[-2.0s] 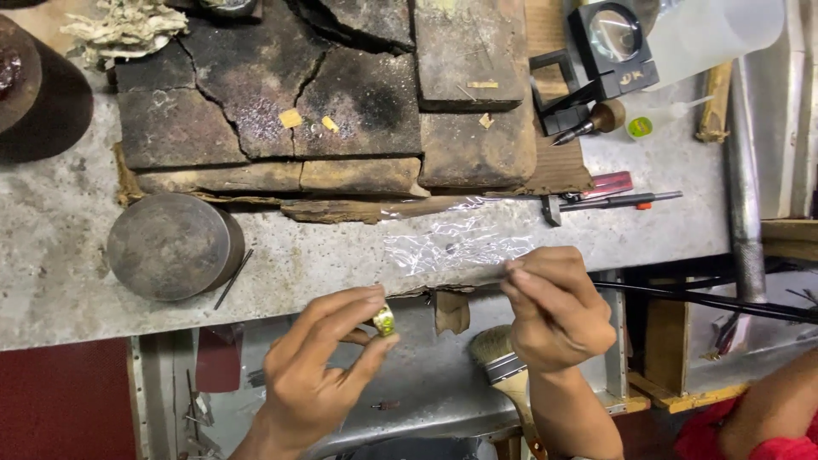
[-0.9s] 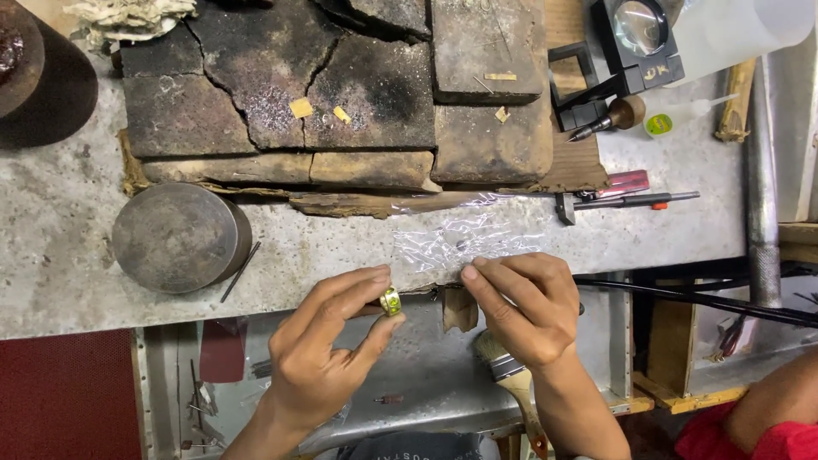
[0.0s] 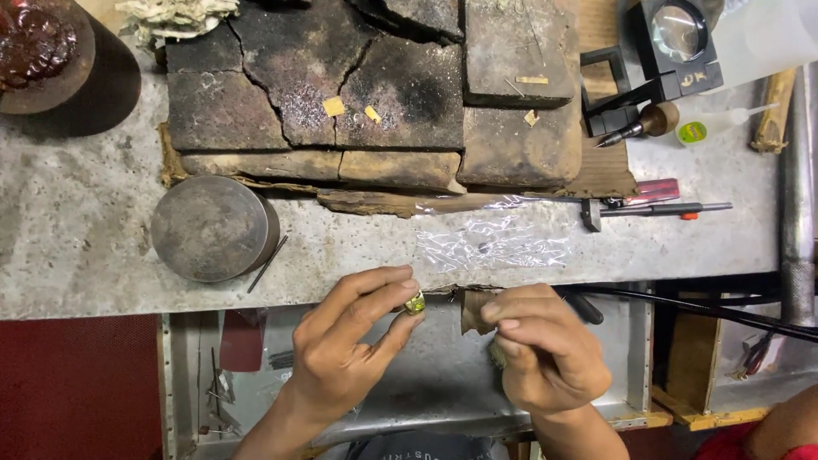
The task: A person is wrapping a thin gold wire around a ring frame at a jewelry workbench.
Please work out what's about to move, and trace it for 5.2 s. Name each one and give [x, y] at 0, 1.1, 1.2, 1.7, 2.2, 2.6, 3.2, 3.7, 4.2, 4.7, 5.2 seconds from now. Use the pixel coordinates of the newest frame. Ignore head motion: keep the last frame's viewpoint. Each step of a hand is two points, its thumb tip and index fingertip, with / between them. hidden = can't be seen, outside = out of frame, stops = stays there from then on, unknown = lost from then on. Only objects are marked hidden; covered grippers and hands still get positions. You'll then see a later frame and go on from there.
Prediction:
thin wire: [460, 304] [439, 293] [439, 293] [438, 293] [436, 293] [436, 293] stops
right hand: [508, 335]/[503, 326] [495, 305]/[488, 302] [496, 306]/[487, 302] [492, 306]/[483, 302] [491, 306]/[482, 302] [489, 309]/[480, 302] [485, 310]/[478, 304] [482, 315]/[473, 305] [476, 314]/[470, 305] stops

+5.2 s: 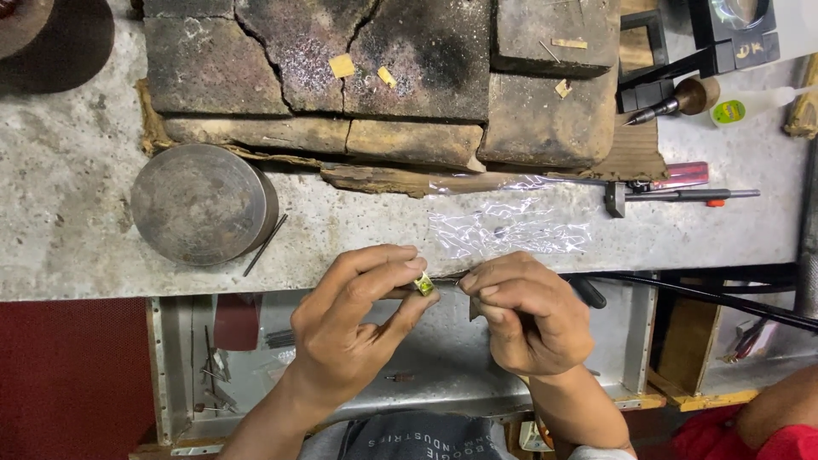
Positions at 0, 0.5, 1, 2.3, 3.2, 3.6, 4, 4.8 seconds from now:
thin wire: [446, 282] [445, 282] [455, 284] hidden [464, 276] stops
right hand: [494, 305]/[485, 297] [490, 306]/[484, 296] [523, 306]/[514, 299] [502, 258]/[497, 261] [521, 292]/[511, 283] [516, 290]/[506, 281] [512, 290]/[501, 282] [509, 291]/[500, 283]

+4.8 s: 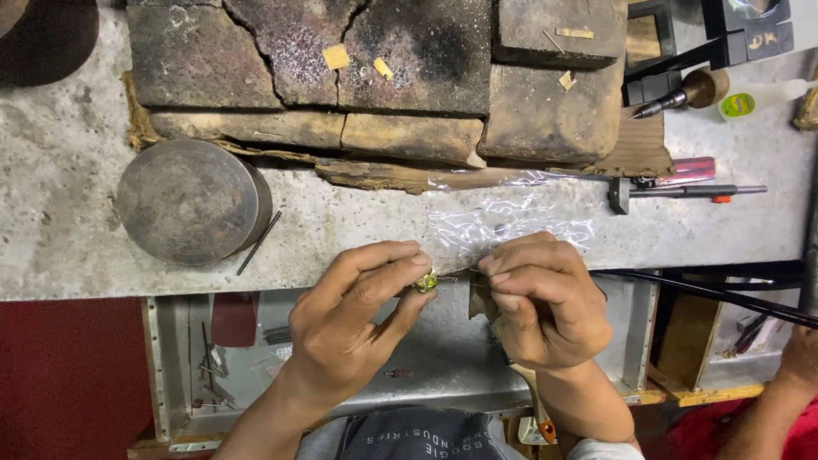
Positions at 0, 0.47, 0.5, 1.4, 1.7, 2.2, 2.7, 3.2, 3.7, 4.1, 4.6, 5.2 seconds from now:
thin wire: [459, 277] [452, 277] [452, 277] [450, 277] [450, 279] hidden hidden hidden [526, 266] [474, 280] [465, 283] [461, 279]
right hand: [510, 291]/[500, 282] [500, 308]/[492, 294] [499, 309]/[491, 294] [494, 309]/[485, 296] [495, 313]/[485, 297] [537, 279]/[540, 272] [508, 259]/[505, 260] [500, 261]/[500, 264] [557, 289]/[557, 283] [531, 310]/[519, 299] [520, 319]/[510, 308] [509, 313]/[499, 302]

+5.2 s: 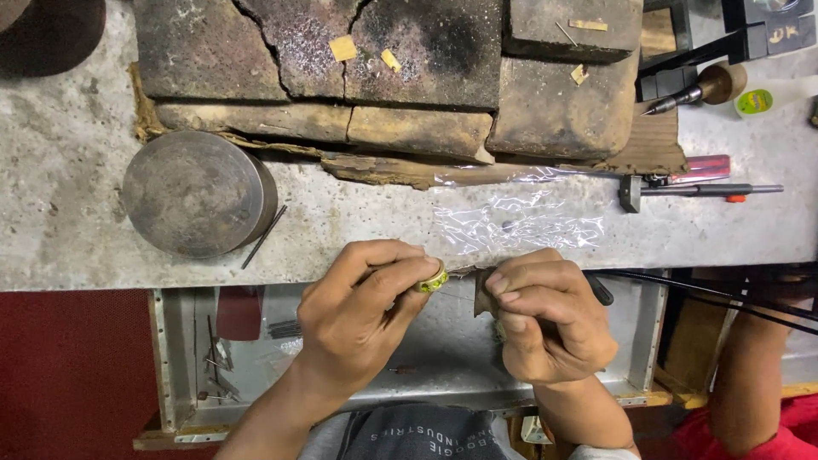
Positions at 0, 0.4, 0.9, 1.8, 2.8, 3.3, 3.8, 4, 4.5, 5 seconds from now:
gold ring with green pattern: [433, 279] [433, 278] [433, 276] [433, 277] [431, 278] [422, 274] [427, 273] [425, 287] [458, 347] [454, 315]
thin wire: [467, 276] [465, 276] [467, 275] [466, 275] [513, 271] [523, 242] [523, 244] [539, 255] [588, 288] [648, 328]
left hand: [425, 280]/[429, 260] [426, 282]/[428, 262] [427, 276]/[428, 266] [429, 279]/[429, 266] [430, 274]/[428, 265] [437, 276]/[417, 262] [436, 280]/[423, 257] [440, 289]/[418, 269] [456, 347]/[450, 343] [448, 317]/[456, 300]
right hand: [515, 311]/[504, 300] [512, 309]/[506, 298] [513, 307]/[506, 298] [512, 310]/[505, 297] [582, 303]/[576, 291] [532, 257]/[533, 258] [531, 263]/[522, 265] [513, 251]/[511, 256] [511, 247]/[512, 250] [666, 376]/[670, 366]

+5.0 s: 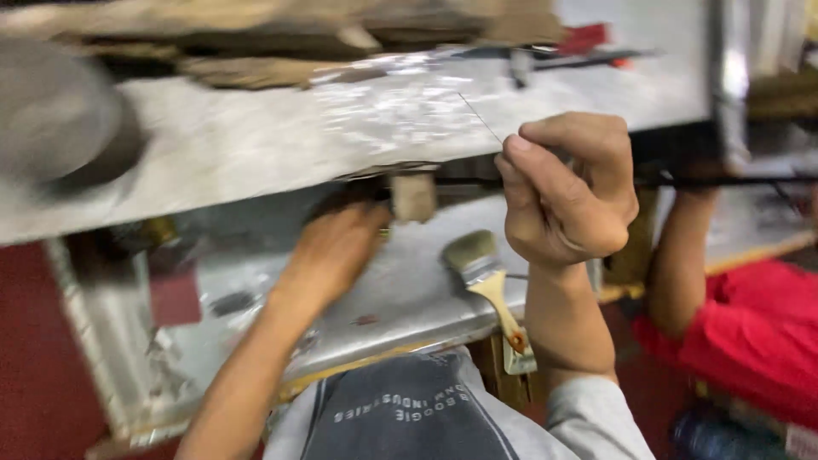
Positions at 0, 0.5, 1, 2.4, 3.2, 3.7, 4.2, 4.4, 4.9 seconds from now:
gold ring with green pattern: [383, 234] [395, 249] [381, 243] [312, 191] [297, 162] [299, 162] [296, 162] [295, 169] [293, 176]
thin wire: [482, 119] outside [618, 119] [388, 93] [380, 94] stops
left hand: [377, 236]/[383, 220] [394, 256]/[381, 243] [379, 252]/[376, 240] [325, 197]/[295, 170] [304, 173]/[281, 144] [307, 171]/[281, 143] [300, 173]/[277, 141] [289, 184]/[271, 157] [314, 199]/[269, 144]
right hand: [508, 159]/[511, 150] outside [650, 162]/[649, 143] [404, 118]/[404, 112] [392, 110]/[386, 112] [389, 111]/[385, 111] stops

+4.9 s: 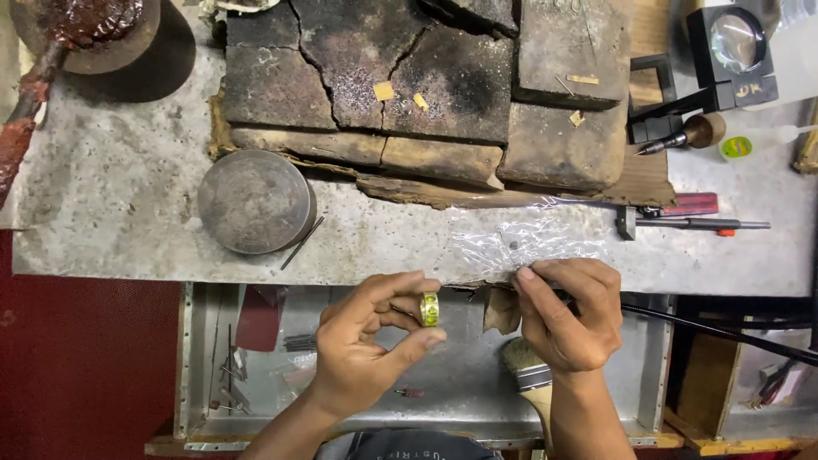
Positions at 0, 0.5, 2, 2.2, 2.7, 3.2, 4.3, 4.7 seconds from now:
gold ring with green pattern: [429, 309] [430, 302] [439, 294] stops
thin wire: [518, 257] [518, 256] [520, 260] [517, 257] [535, 272] [555, 268] [557, 272] [532, 286]
left hand: [440, 335]/[419, 276] [438, 330]/[414, 282] [451, 318]/[431, 294] stops
right hand: [520, 272]/[518, 274] [519, 271]/[520, 273] [527, 280]/[525, 278] [519, 271]/[516, 274] [548, 297]/[553, 291] [581, 287]/[578, 282] [579, 294]/[579, 287] [581, 308]/[577, 299]

